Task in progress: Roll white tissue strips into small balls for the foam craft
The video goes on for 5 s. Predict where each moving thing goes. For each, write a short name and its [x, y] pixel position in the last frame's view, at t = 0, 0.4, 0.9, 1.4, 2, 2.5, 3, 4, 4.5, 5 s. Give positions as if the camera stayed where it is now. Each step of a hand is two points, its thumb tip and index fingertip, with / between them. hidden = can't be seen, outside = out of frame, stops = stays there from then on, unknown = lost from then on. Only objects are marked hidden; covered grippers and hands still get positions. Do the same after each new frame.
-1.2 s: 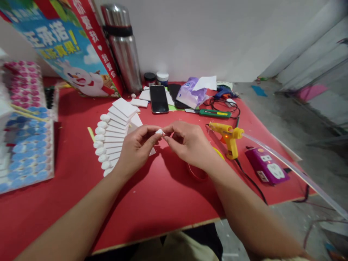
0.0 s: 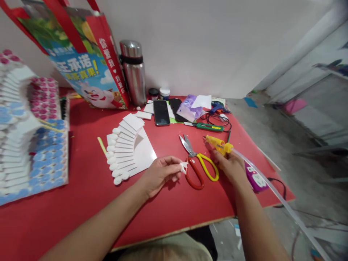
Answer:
small white tissue-wrapped ball: [183, 167] [174, 155] [176, 156] [177, 158] [177, 159] [176, 157] [176, 160] [176, 160] [169, 150] [166, 147]
yellow hot glue gun: [220, 146] [221, 156] [210, 169] [207, 170] [209, 170] [208, 172] [214, 171] [213, 170] [217, 142] [217, 143]
left hand: [183, 165]/[181, 164] [173, 154]/[173, 154] [176, 156]/[175, 156] [177, 160]/[176, 157] [177, 160]/[176, 157] [175, 158]/[174, 155] [176, 160]/[176, 158] [176, 160]/[176, 158] [169, 151]/[168, 149] [166, 149]/[166, 146]
right hand: [214, 150]/[217, 160] [212, 160]/[208, 167] [201, 175]/[198, 181] [198, 175]/[193, 177] [199, 175]/[193, 173] [199, 177]/[193, 175] [202, 177]/[195, 177] [202, 175]/[195, 173] [211, 145]/[215, 155] unknown

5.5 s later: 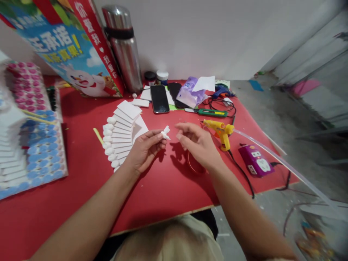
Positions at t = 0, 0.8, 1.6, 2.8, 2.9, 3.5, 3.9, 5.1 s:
left hand: [165, 136]/[163, 133] [167, 137]/[165, 135] [168, 137]/[165, 135] [169, 137]/[164, 140] [169, 138]/[165, 140] [168, 137]/[166, 139] [164, 133]/[164, 135] [166, 135]/[162, 134]
right hand: [177, 136]/[175, 129] [169, 133]/[170, 132] [169, 133]/[169, 134] [172, 140]/[165, 141] [174, 139]/[167, 141] [174, 141]/[166, 140] [175, 135]/[165, 133] [174, 132]/[174, 128]

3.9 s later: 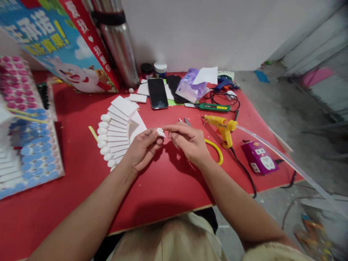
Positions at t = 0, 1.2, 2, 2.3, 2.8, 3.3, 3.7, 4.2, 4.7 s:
small white tissue-wrapped ball: [160, 132] [161, 132] [165, 134] [164, 133] [180, 145] [167, 134] [170, 137] stops
scissors with red and yellow handles: [208, 144] [208, 144] [208, 144] [208, 144] [194, 139] [196, 145] [187, 146] [185, 147] [184, 148]
left hand: [161, 131]/[161, 133] [163, 133]/[160, 132] [170, 139]/[168, 132] [165, 134]/[163, 130] [181, 147]/[178, 140] [168, 137]/[165, 131] [170, 140]/[166, 135] [171, 141]/[167, 137] [171, 141]/[168, 138]
right hand: [173, 133]/[163, 131] [173, 130]/[173, 125] [165, 133]/[168, 131] [187, 142]/[192, 138] [199, 151]/[199, 142] [189, 160]/[196, 143] [181, 162]/[188, 144] [177, 161]/[184, 145] [180, 159]/[185, 146]

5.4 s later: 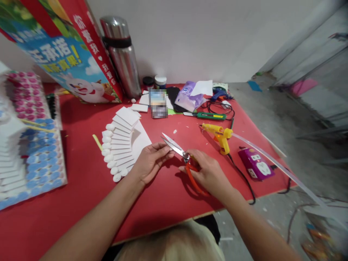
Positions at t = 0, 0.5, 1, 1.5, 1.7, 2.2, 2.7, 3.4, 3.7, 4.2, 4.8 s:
small white tissue-wrapped ball: [171, 145] [172, 145] [171, 147] [172, 149] [172, 150] [173, 151] [170, 150] hidden hidden hidden [137, 144]
scissors with red and yellow handles: [186, 157] [188, 144] stops
purple tissue pack: [190, 96] [190, 96] [190, 96] [190, 96] [190, 96] [190, 96] [190, 96] [190, 96] [190, 96] [198, 91] [196, 95]
left hand: [173, 148]/[169, 146] [170, 147]/[170, 141] [172, 149]/[174, 143] [173, 153]/[176, 143] [172, 154]/[177, 143] [173, 153]/[178, 149] [171, 152]/[174, 148] [141, 149]/[149, 152] [151, 146]/[154, 147] [157, 154]/[161, 157] [157, 154]/[164, 156]
right hand: [181, 166]/[184, 155] [188, 150]/[191, 142] [178, 147]/[175, 151] [176, 149]/[174, 154] [174, 149]/[175, 155] [174, 151]/[177, 155] [176, 145]/[176, 156] [173, 138]/[174, 145] [171, 127]/[172, 135] [183, 96]/[181, 93] [198, 88]/[196, 85]

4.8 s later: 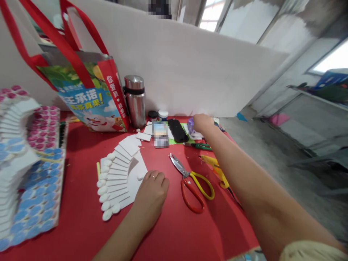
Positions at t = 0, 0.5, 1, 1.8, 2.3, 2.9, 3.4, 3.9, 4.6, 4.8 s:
black smartphone: [178, 130] [175, 129] [184, 118] [162, 169] [164, 173] [162, 170] [161, 171] [163, 172] [160, 169] [160, 169]
left hand: [159, 188]/[166, 189] [175, 186]/[170, 194] [165, 175]/[168, 169] [145, 159]/[168, 162] [146, 162]/[170, 164] [144, 161]/[171, 161] [145, 162]/[172, 163] [145, 162]/[174, 166] [144, 160]/[169, 159] [143, 160]/[169, 159]
right hand: [195, 124]/[193, 121] [173, 136]/[180, 130] [190, 113]/[187, 122] [173, 159]/[168, 150] [169, 166]/[164, 162] [168, 188]/[160, 160] [171, 159]/[172, 164] [171, 158]/[175, 167] [165, 199]/[160, 159] [164, 199]/[159, 158]

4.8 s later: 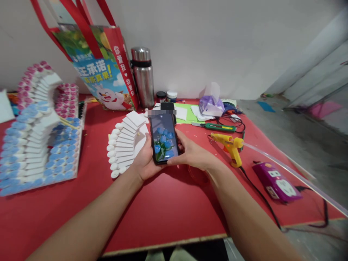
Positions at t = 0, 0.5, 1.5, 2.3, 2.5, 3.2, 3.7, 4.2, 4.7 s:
black smartphone: [164, 138] [165, 138] [169, 139] [166, 139] [167, 139] [178, 132] [178, 134] [178, 136] [179, 136]
left hand: [150, 132]/[175, 133] [149, 132]/[174, 133] [153, 133]/[176, 134] [152, 133]/[176, 135] [153, 134]/[177, 136] [166, 139]/[174, 137] [172, 161]/[176, 137] [176, 159]/[173, 140] [179, 158]/[175, 141]
right hand: [167, 163]/[164, 130] [165, 143]/[165, 131] [176, 133]/[172, 128] [176, 137]/[171, 133] [178, 127]/[176, 134] [185, 128]/[186, 130] stops

